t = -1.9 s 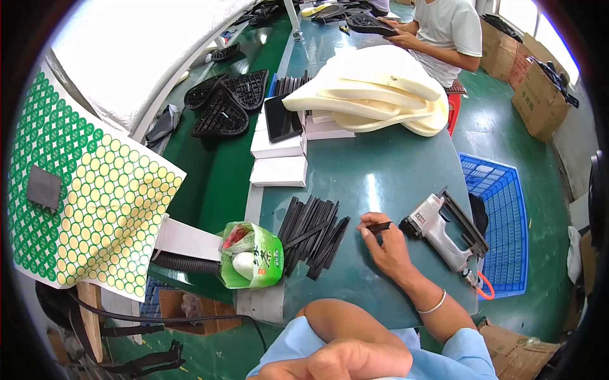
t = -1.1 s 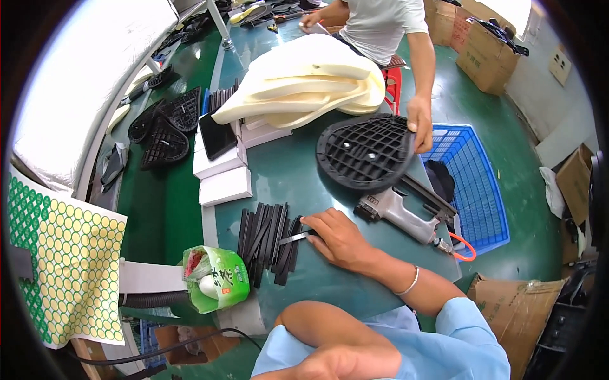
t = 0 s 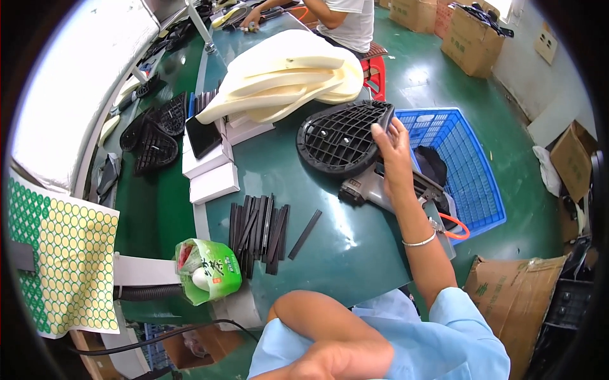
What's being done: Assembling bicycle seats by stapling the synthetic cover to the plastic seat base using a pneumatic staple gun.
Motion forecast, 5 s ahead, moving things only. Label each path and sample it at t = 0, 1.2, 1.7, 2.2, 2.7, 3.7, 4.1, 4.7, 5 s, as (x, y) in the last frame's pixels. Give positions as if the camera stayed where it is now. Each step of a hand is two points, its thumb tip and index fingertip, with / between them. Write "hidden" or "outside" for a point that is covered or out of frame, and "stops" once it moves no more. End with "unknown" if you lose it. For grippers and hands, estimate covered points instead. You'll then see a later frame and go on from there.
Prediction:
black bicycle seat: (344, 138) (298, 185) (288, 231) (296, 283) (323, 298) (322, 264) (322, 271) (322, 273) (323, 276)
gray pneumatic staple gun: (379, 190) (379, 190) (379, 190) (384, 186) (383, 175) (432, 274) stops
right hand: (376, 127)/(390, 119) (350, 186)/(317, 147) (325, 191)/(290, 197) (381, 175)/(372, 172) (389, 201)/(389, 168) (435, 302)/(432, 287) (437, 305)/(432, 287) (437, 307)/(431, 288) (434, 306)/(432, 296)

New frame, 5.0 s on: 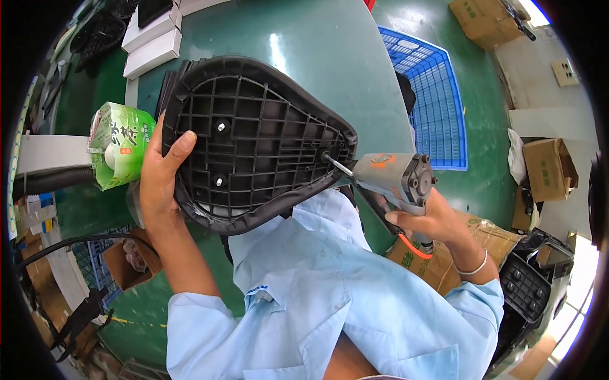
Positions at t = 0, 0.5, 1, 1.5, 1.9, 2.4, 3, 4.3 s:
black bicycle seat: (255, 145) (257, 156) (262, 163) (267, 163) (268, 161) (266, 164) (274, 138) (281, 148)
gray pneumatic staple gun: (392, 182) (403, 186) (411, 186) (395, 191) (385, 203) (371, 225) (393, 213) (384, 196)
left hand: (191, 132)/(188, 103) (196, 159)/(183, 124) (207, 176)/(194, 140) (215, 175)/(195, 140) (218, 175)/(196, 139) (219, 175)/(198, 140) (251, 163)/(219, 129) (267, 173)/(223, 132)
right hand: (391, 219)/(389, 207) (397, 225)/(391, 201) (398, 229)/(388, 202) (384, 238)/(379, 203) (367, 248)/(369, 228) (350, 274)/(350, 243) (368, 259)/(375, 248) (369, 235)/(370, 211)

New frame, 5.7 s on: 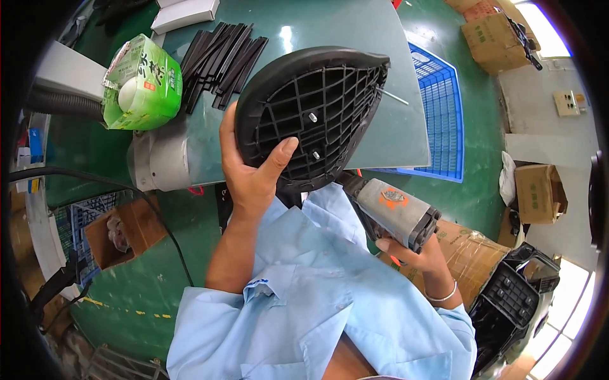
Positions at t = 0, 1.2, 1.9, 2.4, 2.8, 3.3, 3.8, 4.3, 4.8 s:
black bicycle seat: (308, 116) (271, 130) (282, 109) (299, 104) (296, 110) (286, 115) (288, 122) (326, 90) (317, 90)
gray pneumatic staple gun: (393, 212) (376, 223) (384, 215) (379, 202) (370, 207) (366, 210) (363, 214) (398, 206) (386, 199)
left hand: (295, 141)/(248, 98) (275, 175)/(215, 161) (229, 135)/(216, 113) (262, 167)/(223, 136) (269, 182)/(221, 152) (259, 187)/(215, 162) (251, 185)/(214, 131) (294, 118)/(276, 91) (290, 124)/(268, 96)
right hand: (379, 247)/(382, 214) (357, 262)/(360, 247) (364, 252)/(370, 227) (363, 239)/(366, 206) (357, 247)/(356, 213) (351, 256)/(348, 232) (352, 259)/(346, 231) (377, 237)/(384, 227) (368, 237)/(367, 203)

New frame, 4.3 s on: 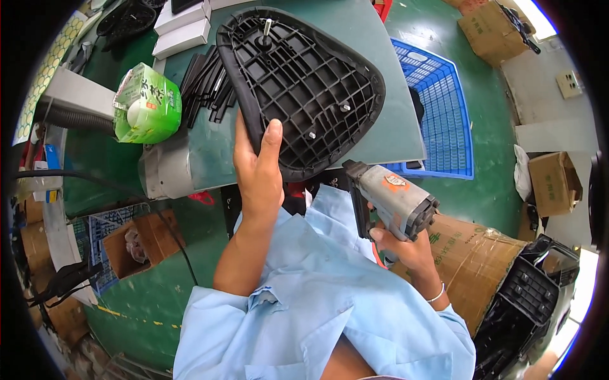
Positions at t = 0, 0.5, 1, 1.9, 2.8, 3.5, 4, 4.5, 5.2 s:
black bicycle seat: (303, 93) (295, 95) (279, 106) (280, 113) (293, 104) (286, 118) (314, 118) (307, 121) (305, 130)
gray pneumatic staple gun: (392, 199) (378, 194) (367, 201) (372, 203) (387, 194) (389, 196) (406, 202) (397, 206) (371, 219)
left hand: (273, 121)/(260, 100) (271, 128)/(254, 106) (258, 144)/(242, 126) (238, 127)/(251, 115) (302, 142)/(285, 119) (245, 125)/(218, 89) (290, 150)/(257, 109) (289, 157)/(255, 119) (292, 167)/(254, 132)
right hand: (372, 232)/(379, 223) (362, 232)/(360, 200) (354, 244)/(350, 213) (359, 246)/(354, 213) (371, 228)/(364, 209) (377, 230)/(376, 198) (387, 231)/(391, 207) (378, 238)/(381, 211) (357, 251)/(361, 228)

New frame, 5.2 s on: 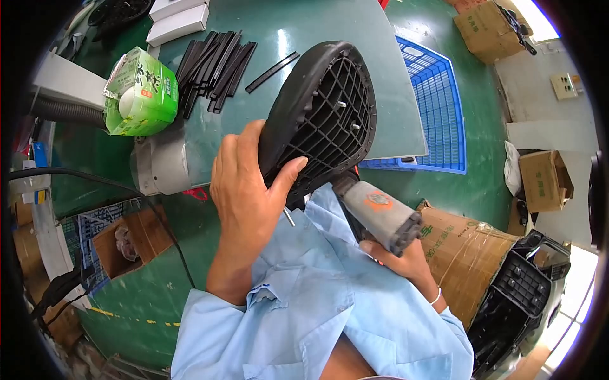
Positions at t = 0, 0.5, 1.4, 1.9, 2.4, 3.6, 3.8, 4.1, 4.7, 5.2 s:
black bicycle seat: (319, 122) (328, 110) (336, 107) (327, 93) (334, 87) (299, 86) (280, 80) (279, 81) (262, 82) (282, 104)
gray pneumatic staple gun: (378, 215) (396, 208) (379, 215) (396, 208) (385, 198) (378, 203) (394, 199) (375, 197) (405, 164) (374, 50)
left hand: (302, 160)/(264, 122) (310, 137)/(293, 117) (321, 127)/(299, 109) (313, 96)/(300, 82) (326, 100)/(303, 80) (291, 109)/(271, 94) (280, 108)/(262, 100) (284, 117)/(258, 109) (237, 114)/(230, 96) (253, 91)/(239, 79)
right hand: (364, 247)/(367, 223) (374, 236)/(383, 214) (366, 247)/(371, 226) (374, 241)/(380, 220) (371, 235)/(375, 208) (364, 243)/(362, 215) (374, 238)/(372, 208) (361, 236)/(358, 207) (399, 203)/(398, 180) (367, 70)/(378, 40)

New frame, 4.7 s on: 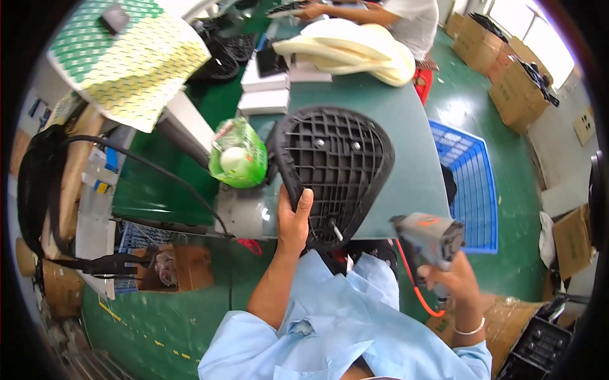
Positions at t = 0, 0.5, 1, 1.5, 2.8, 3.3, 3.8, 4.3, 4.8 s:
black bicycle seat: (330, 171) (342, 187) (336, 184) stops
gray pneumatic staple gun: (428, 239) (411, 147) (401, 151) (403, 155) stops
green and yellow sticker sheet: (131, 57) (131, 57) (131, 57) (140, 46) (141, 33) (139, 33) (143, 44) (132, 75) (132, 75)
left hand: (310, 191)/(305, 176) (322, 175)/(311, 163) (183, 139)/(146, 137) (229, 68)/(187, 58) (173, 24)/(170, 27) (173, 23)/(176, 30) (186, 75)/(186, 68) (227, 195)/(234, 187) (266, 221)/(269, 217)
right hand: (421, 269)/(423, 252) (407, 163)/(416, 136) (393, 155)/(399, 137) (372, 121)/(377, 113) (181, 5)/outside (177, 7)/(182, 1) (283, 38)/(284, 30) (352, 193)/(351, 186) (356, 184)/(352, 176)

